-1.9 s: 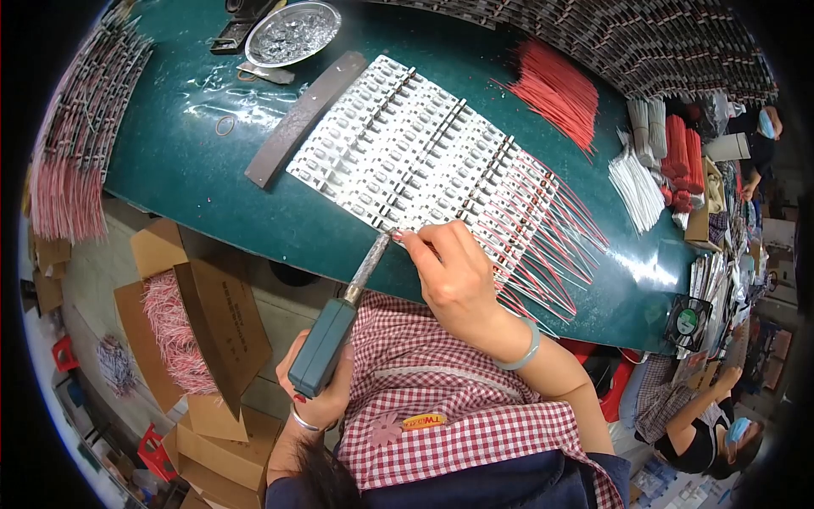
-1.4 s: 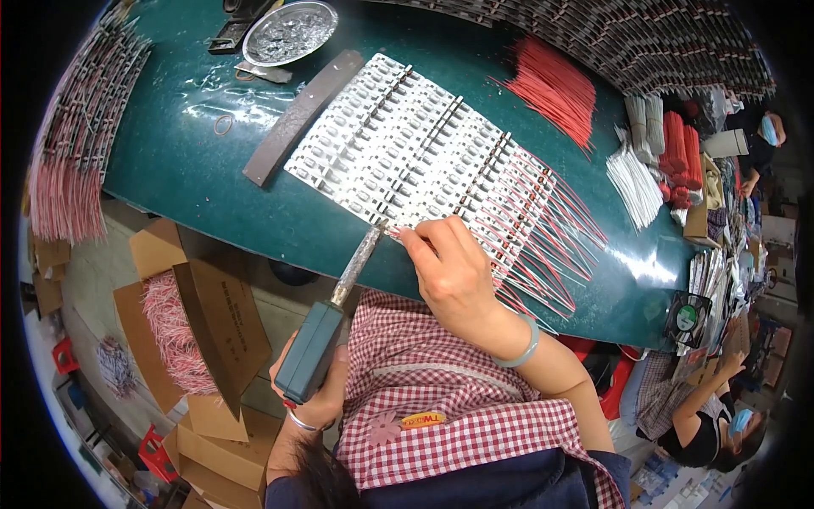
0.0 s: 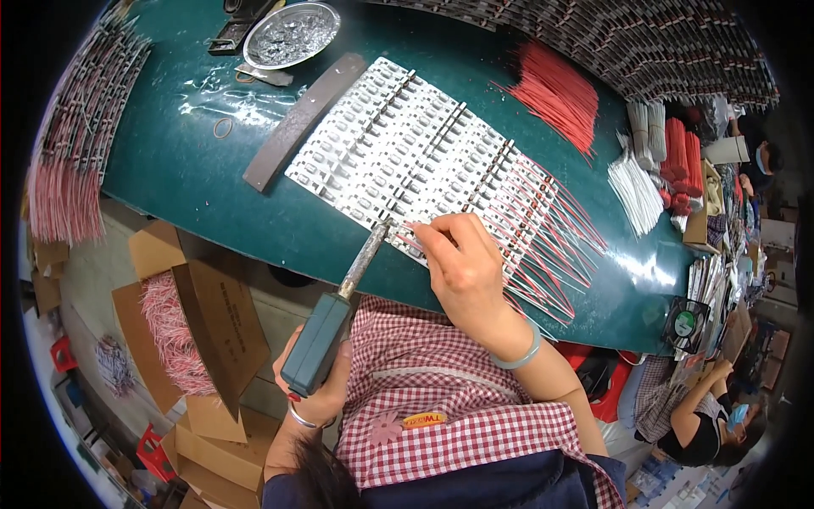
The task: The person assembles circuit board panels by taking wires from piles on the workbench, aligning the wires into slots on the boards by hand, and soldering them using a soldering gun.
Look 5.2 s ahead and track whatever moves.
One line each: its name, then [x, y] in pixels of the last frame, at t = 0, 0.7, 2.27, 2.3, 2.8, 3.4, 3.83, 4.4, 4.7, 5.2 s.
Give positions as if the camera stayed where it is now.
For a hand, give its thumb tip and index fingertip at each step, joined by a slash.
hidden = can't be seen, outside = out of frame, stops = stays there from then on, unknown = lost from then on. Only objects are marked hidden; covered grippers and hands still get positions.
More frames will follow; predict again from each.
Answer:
dark green soldering gun: [323, 332] [330, 330] [306, 321] [305, 321] [305, 277] [320, 264] [314, 246] [365, 252] [398, 244] [439, 232]
white circuit board panel: [418, 167] [418, 167] [416, 161] [418, 162] [465, 204] [467, 211] stops
small bunch of red wires: hidden hidden hidden hidden hidden hidden [553, 80] [594, 142] [586, 170] [567, 185]
left hand: [343, 345]/[331, 329] [347, 347]/[339, 333] [339, 337]/[323, 311] [337, 336]/[319, 309] [343, 297]/[329, 272] [367, 284]/[331, 254] [363, 269]/[329, 232] [418, 281]/[379, 234] [438, 276]/[411, 230] [465, 258]/[449, 242]
right hand: [430, 242]/[419, 226] [430, 245]/[419, 230] [429, 238]/[433, 212] [428, 237]/[436, 209] [478, 286]/[492, 263] [534, 85]/[534, 79] [548, 85]/[540, 69] [560, 169]/[557, 165] [555, 179]/[548, 165] [536, 191]/[530, 162]

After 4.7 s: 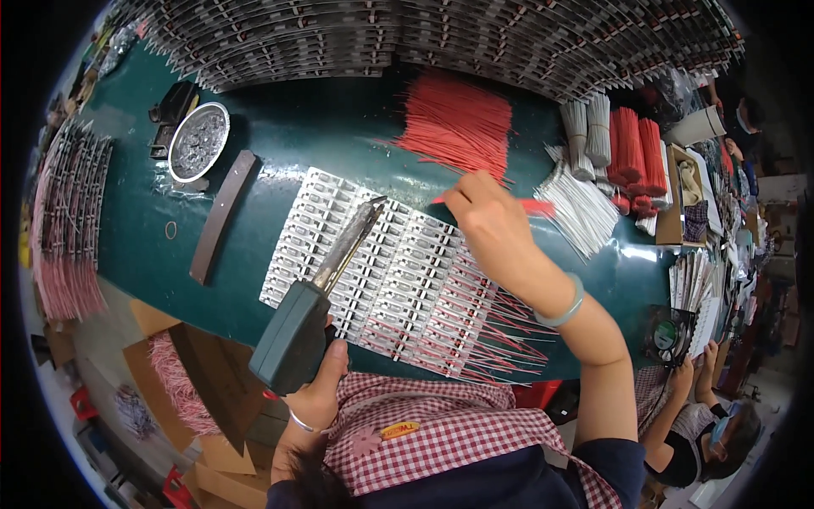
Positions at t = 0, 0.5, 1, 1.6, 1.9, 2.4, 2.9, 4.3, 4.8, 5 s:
dark green soldering gun: [298, 323] [339, 303] [351, 297] [336, 306] [337, 311] [348, 310] [342, 316] [336, 329] [332, 337] [336, 336]
small bunch of red wires: [502, 204] [475, 229] [476, 229] [477, 229] [475, 234] [474, 238] [473, 239] [468, 247] [465, 258] [464, 258]
left hand: [337, 345]/[307, 310] [364, 324]/[351, 310] [368, 321]/[357, 306] [362, 326]/[349, 312] [360, 327]/[347, 314] [366, 330]/[355, 317] [365, 333]/[354, 319] [358, 345]/[346, 331] [353, 352]/[338, 333] [355, 353]/[342, 340]
right hand: [467, 221]/[457, 208] [442, 242]/[428, 215] [448, 240]/[426, 215] [441, 244]/[428, 216] [437, 249]/[430, 222] [435, 251]/[424, 223] [432, 251]/[427, 227] [429, 261]/[421, 234] [426, 273]/[418, 248] [426, 271]/[418, 247]

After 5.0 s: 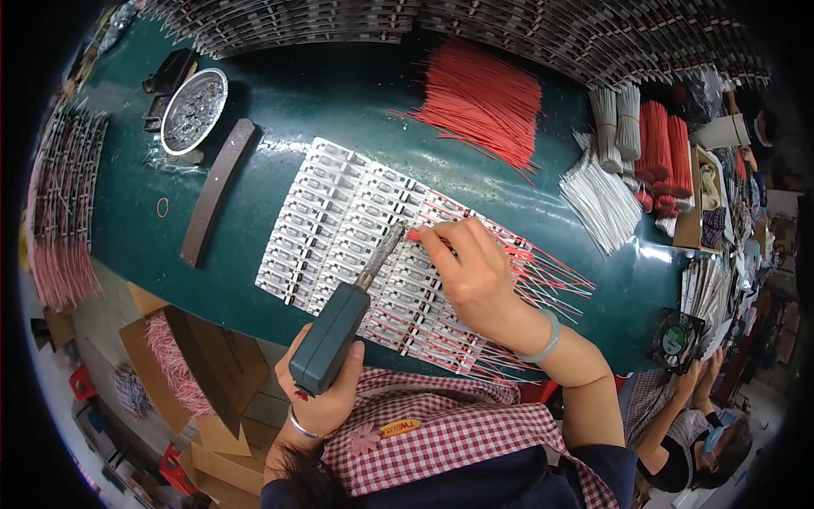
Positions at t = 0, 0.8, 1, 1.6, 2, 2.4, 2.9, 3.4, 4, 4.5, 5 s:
dark green soldering gun: [336, 327] [342, 324] [344, 323] [327, 333] [331, 337] [341, 332] [326, 342] [328, 345] [334, 342] [317, 351] [327, 352]
small bunch of red wires: [480, 247] [480, 246] [480, 247] [479, 248] [475, 258] [475, 258] [474, 258] [470, 273] [470, 272] [469, 276] [466, 284]
left hand: [357, 346]/[343, 331] [360, 342]/[348, 330] [361, 343]/[350, 332] [352, 350]/[337, 331] [352, 352]/[338, 336] [358, 352]/[346, 339] [349, 358]/[335, 340] [349, 362]/[333, 346] [351, 362]/[340, 350] [339, 368]/[326, 347] [346, 369]/[334, 356]
right hand: [436, 259]/[429, 232] [434, 256]/[429, 232] [434, 257]/[429, 233] [435, 256]/[430, 233] [432, 269]/[427, 242] [432, 267]/[425, 240] [431, 267]/[423, 241] [429, 280]/[419, 253] [428, 278]/[421, 251] [428, 282]/[419, 255] [425, 289]/[416, 262]

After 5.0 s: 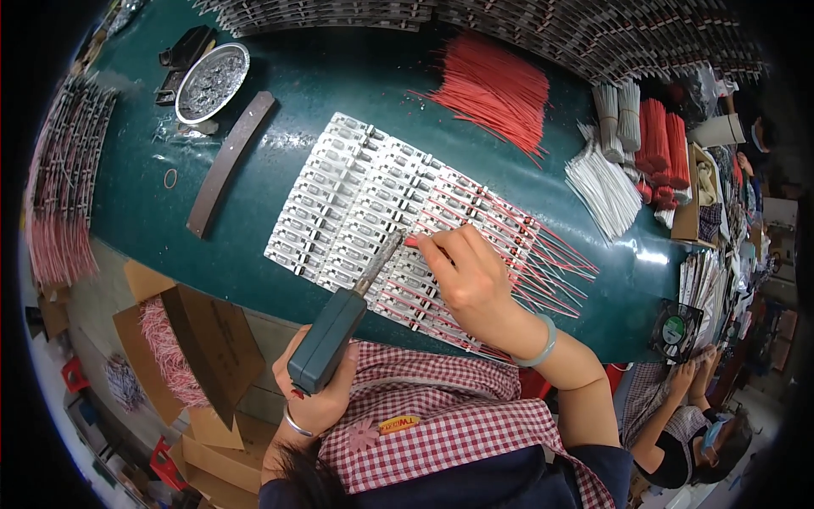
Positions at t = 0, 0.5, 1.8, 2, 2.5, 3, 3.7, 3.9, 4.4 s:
dark green soldering gun: [333, 330] [340, 327] [336, 334] [331, 337] [320, 345] [334, 344] [324, 349] [335, 346] [331, 345]
small bunch of red wires: [476, 261] [476, 262] [473, 273] [475, 274] [471, 282] stops
left hand: [352, 348]/[341, 334] [354, 346]/[344, 336] [351, 352]/[342, 340] [351, 357]/[342, 344] [341, 361]/[331, 341] [349, 362]/[340, 349] [345, 367]/[332, 349] [350, 364]/[340, 348] [349, 363]/[340, 353]
right hand: [435, 266]/[427, 238] [436, 266]/[428, 239] [429, 272]/[422, 248] [428, 271]/[423, 248] [430, 283]/[423, 258] [429, 283]/[420, 262] [436, 284]/[419, 258] [433, 283]/[421, 259] [427, 281]/[424, 261]

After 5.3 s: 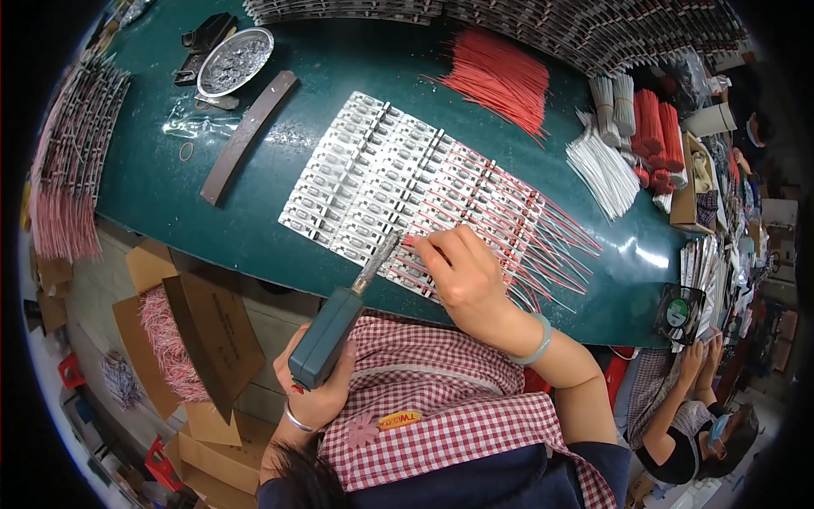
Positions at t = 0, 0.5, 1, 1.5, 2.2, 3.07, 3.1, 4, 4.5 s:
dark green soldering gun: [332, 327] [332, 328] [322, 338] [320, 324] [341, 289] [347, 300] [347, 299] [304, 262] [345, 238]
small bunch of white wires: hidden hidden hidden hidden hidden [593, 173] [595, 175] [566, 174] [503, 177]
left hand: [349, 346]/[338, 332] [351, 348]/[342, 336] [344, 355]/[333, 337] [346, 343]/[334, 330] [359, 313]/[340, 296] [375, 326]/[359, 311] [375, 326]/[358, 311] [340, 292]/[312, 251] [366, 266]/[349, 236]
right hand: [426, 261]/[424, 242] [426, 262]/[423, 241] [429, 270]/[425, 251] [459, 242]/[454, 223] [576, 163]/[577, 140] [589, 182]/[588, 172] [591, 182]/[590, 171] [540, 188]/[531, 176] [468, 190]/[458, 163]

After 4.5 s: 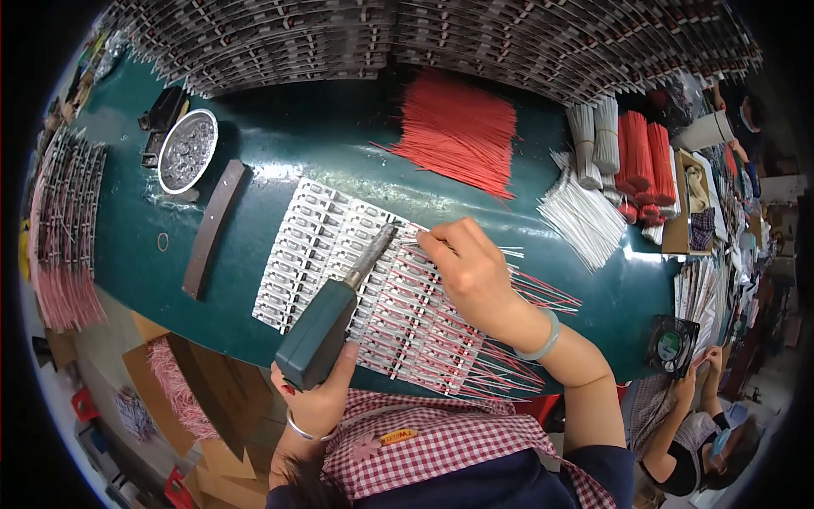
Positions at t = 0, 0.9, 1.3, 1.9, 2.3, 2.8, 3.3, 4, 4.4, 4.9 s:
dark green soldering gun: [323, 323] [338, 326] [340, 324] [319, 335] [322, 337] [337, 336] [330, 342] [330, 349] stops
small bunch of white wires: [476, 246] [472, 248] [471, 249] [472, 249] [474, 254] [467, 259] [466, 259] [461, 270] stops
left hand: [345, 348]/[327, 321] [359, 344]/[348, 333] [358, 344]/[346, 329] [346, 353]/[331, 336] [345, 353]/[330, 335] [354, 355]/[343, 341] [353, 357]/[342, 343] [349, 363]/[336, 348] [352, 362]/[340, 351] [352, 368]/[341, 357]

